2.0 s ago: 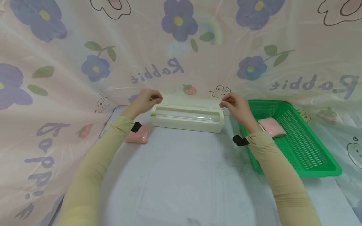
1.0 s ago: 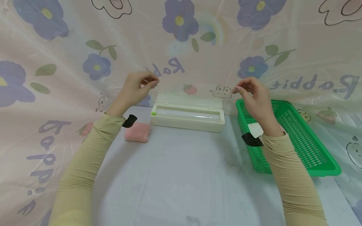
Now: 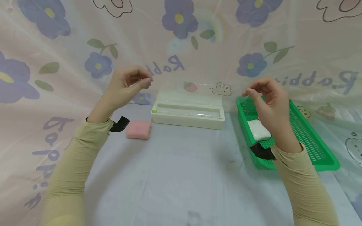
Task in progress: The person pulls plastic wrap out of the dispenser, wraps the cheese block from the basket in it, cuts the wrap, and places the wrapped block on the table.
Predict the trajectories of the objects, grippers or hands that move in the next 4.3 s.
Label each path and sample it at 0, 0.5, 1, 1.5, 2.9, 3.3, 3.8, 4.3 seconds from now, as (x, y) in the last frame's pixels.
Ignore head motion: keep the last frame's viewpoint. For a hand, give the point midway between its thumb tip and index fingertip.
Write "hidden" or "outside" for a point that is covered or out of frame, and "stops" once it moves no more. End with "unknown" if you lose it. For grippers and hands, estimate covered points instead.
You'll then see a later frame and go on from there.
clear plastic wrap sheet: (192, 100) (190, 138) (188, 153) stops
left hand: (152, 82) (149, 158) (155, 182) (155, 188) (147, 184) stops
right hand: (251, 90) (240, 165) (224, 198) (221, 200) (269, 124) (275, 128) (273, 129) (270, 127)

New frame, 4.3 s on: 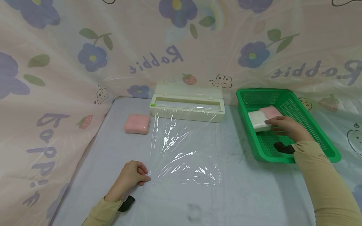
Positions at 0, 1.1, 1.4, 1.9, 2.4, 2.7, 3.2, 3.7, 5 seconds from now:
white toast-like cheese block: (259, 121) (236, 103) (211, 118) (188, 142) (184, 151) (183, 152) (183, 152) (183, 153) (189, 151)
right hand: (271, 121) (251, 95) (225, 110) (199, 134) (194, 143) (193, 145) (194, 145) (194, 146) (199, 144)

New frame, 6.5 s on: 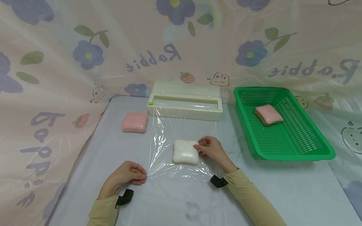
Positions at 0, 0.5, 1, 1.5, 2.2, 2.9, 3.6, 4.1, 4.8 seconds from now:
clear plastic wrap sheet: (184, 146) (184, 146) (184, 146) (185, 147) (185, 141) (185, 140) stops
left hand: (147, 178) (146, 177) (149, 177) (151, 177) (149, 165) (150, 150) (148, 148) (149, 147) (181, 163)
right hand: (199, 145) (215, 156) (221, 179) (219, 183) (220, 167) (217, 158) (215, 158) (214, 155) (195, 165)

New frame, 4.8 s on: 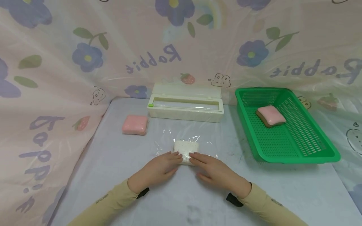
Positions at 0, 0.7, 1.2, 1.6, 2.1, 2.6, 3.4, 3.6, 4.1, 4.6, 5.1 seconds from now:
clear plastic wrap sheet: (186, 139) (186, 139) (186, 138) (186, 136) (185, 132) (186, 128) stops
white toast-like cheese block: (186, 153) (186, 151) (186, 151) (186, 145) (187, 136) (187, 130) (187, 127) stops
left hand: (181, 166) (178, 165) (178, 164) (180, 152) (180, 135) (179, 124) (171, 124) (165, 127) (159, 120) stops
right hand: (196, 168) (196, 163) (195, 159) (194, 148) (197, 132) (198, 125) (205, 124) (210, 126) (217, 124) (211, 123) (211, 123)

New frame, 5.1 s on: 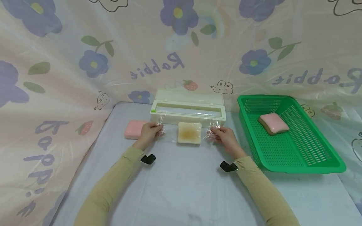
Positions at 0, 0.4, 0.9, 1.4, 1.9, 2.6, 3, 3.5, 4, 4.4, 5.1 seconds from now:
small green slide cutter: (154, 111) (154, 111) (154, 111) (154, 111) (154, 111) (154, 111) (154, 111) (152, 111) (153, 111) (157, 112) (171, 113)
left hand: (164, 127) (162, 127) (160, 127) (149, 118) (151, 110) (157, 109) stops
right hand: (213, 129) (213, 130) (216, 128) (224, 114) (185, 101) (162, 102) (158, 104) (154, 108) (155, 109) (158, 110) (173, 112)

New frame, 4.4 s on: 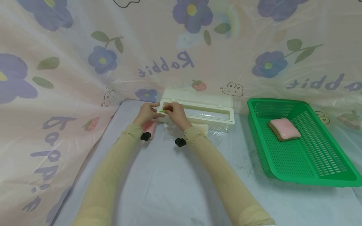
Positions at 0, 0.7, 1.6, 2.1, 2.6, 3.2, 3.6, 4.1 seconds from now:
clear plastic wrap sheet: (199, 131) (199, 131) (199, 131) (199, 131) (199, 131) (199, 131) (199, 131) (195, 138)
small green slide cutter: (163, 111) (178, 114) (195, 115) (202, 116) (217, 118) (228, 121) (230, 121) (232, 121)
right hand: (165, 109) (180, 112) (197, 115) (204, 116) (220, 117) (231, 121) (235, 121) (232, 128)

